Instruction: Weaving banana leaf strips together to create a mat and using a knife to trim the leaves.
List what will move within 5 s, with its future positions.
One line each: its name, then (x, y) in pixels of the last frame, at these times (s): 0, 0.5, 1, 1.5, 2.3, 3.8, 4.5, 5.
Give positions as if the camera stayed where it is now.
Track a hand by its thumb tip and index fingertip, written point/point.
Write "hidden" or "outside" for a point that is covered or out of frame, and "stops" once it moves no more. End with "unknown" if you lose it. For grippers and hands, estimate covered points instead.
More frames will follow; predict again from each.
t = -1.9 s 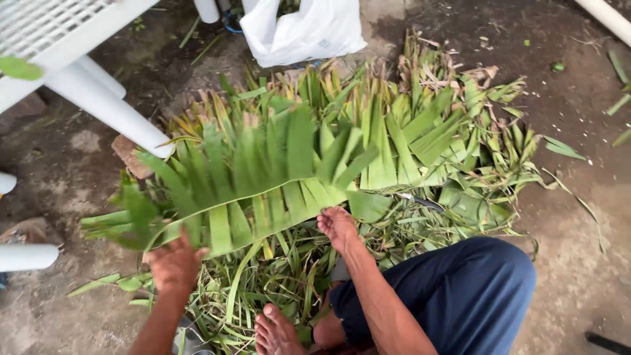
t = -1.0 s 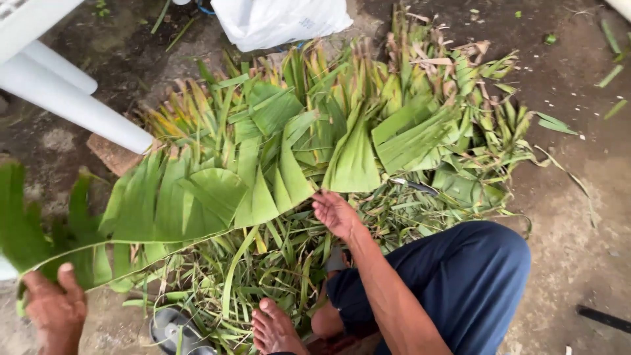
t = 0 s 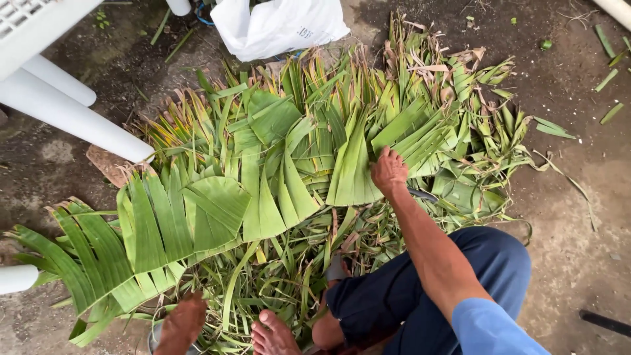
fringed banana leaf section: (325, 176) (304, 171) (284, 154) (203, 169) (223, 174) (247, 207) (256, 212) (252, 211)
left hand: (199, 305)/(199, 302) (233, 271)/(238, 254) (287, 203)/(279, 187) (76, 224)/(78, 191) unknown
right hand: (373, 164)/(389, 155) (415, 117)/(413, 125) (346, 124)/(344, 127) (287, 111)/(274, 111) (322, 131)/(318, 131) (336, 223)/(335, 218) (342, 216)/(341, 211) (342, 219)/(343, 220)

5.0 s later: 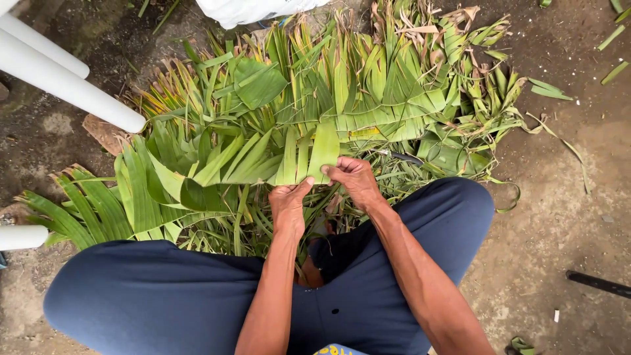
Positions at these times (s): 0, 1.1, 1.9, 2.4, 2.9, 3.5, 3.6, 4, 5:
fringed banana leaf section: (242, 166) (235, 167) (239, 165) (237, 174) (245, 174) (252, 177) (252, 177) (251, 175) (240, 181)
narrow banana leaf strip: hidden hidden hidden hidden (317, 162) (331, 151) stops
long banana leaf edge strip: hidden hidden (328, 148) (367, 163) hidden hidden hidden hidden hidden
left hand: (311, 184)/(301, 173) (309, 182)/(299, 174) (312, 182)/(303, 172) (300, 179)/(295, 172) (291, 175)/(284, 167) (310, 183)/(303, 176) (310, 183)/(303, 176) (313, 183)/(305, 175) (316, 190)/(314, 192)
right hand: (325, 170)/(327, 172) (318, 170)/(321, 172) (323, 166)/(323, 156) (437, 116)/(431, 115) (344, 147)/(344, 155) (325, 169)/(325, 167) (326, 168)/(327, 166) (339, 156)/(342, 148) (340, 152)/(342, 145)

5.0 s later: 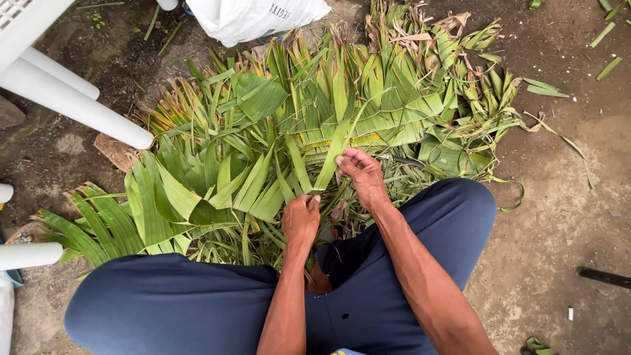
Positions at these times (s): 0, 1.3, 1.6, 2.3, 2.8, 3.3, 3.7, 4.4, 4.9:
fringed banana leaf section: (242, 190) (232, 188) (232, 188) (232, 188) (232, 188) (232, 188) (230, 185) (218, 183) (238, 187)
narrow banana leaf strip: (332, 158) (322, 165) (322, 161) (285, 147) (308, 153) (331, 162) (331, 162) (376, 144) (340, 166)
left hand: (317, 198)/(315, 200) (319, 164)/(318, 159) (319, 166)/(319, 162) (287, 141)/(289, 136) (308, 147)/(309, 146) (285, 179)/(303, 189) (291, 175)/(295, 182) (269, 182)/(270, 173) (301, 184)/(304, 182)
right hand: (338, 159)/(339, 152) (331, 166)/(333, 150) (329, 170)/(334, 147) (327, 216)/(318, 215) (324, 184)/(324, 163) (334, 153)/(336, 157) (335, 150)/(337, 154) (380, 135)/(377, 130) (339, 162)/(334, 147)

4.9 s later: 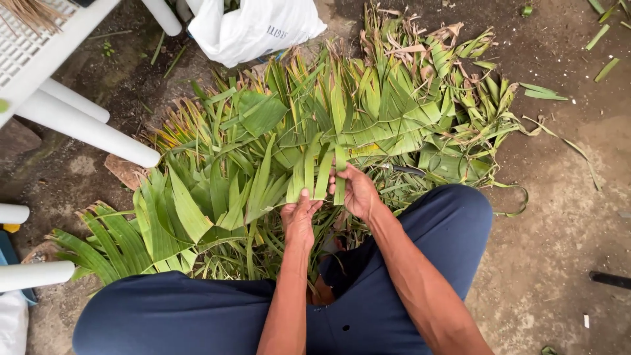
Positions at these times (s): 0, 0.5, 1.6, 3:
narrow banana leaf strip: (340, 176) (345, 177) (347, 182) (353, 178)
right hand: (338, 172)/(334, 158) (328, 171)/(329, 174) (343, 159)/(336, 165) (347, 170)/(344, 164)

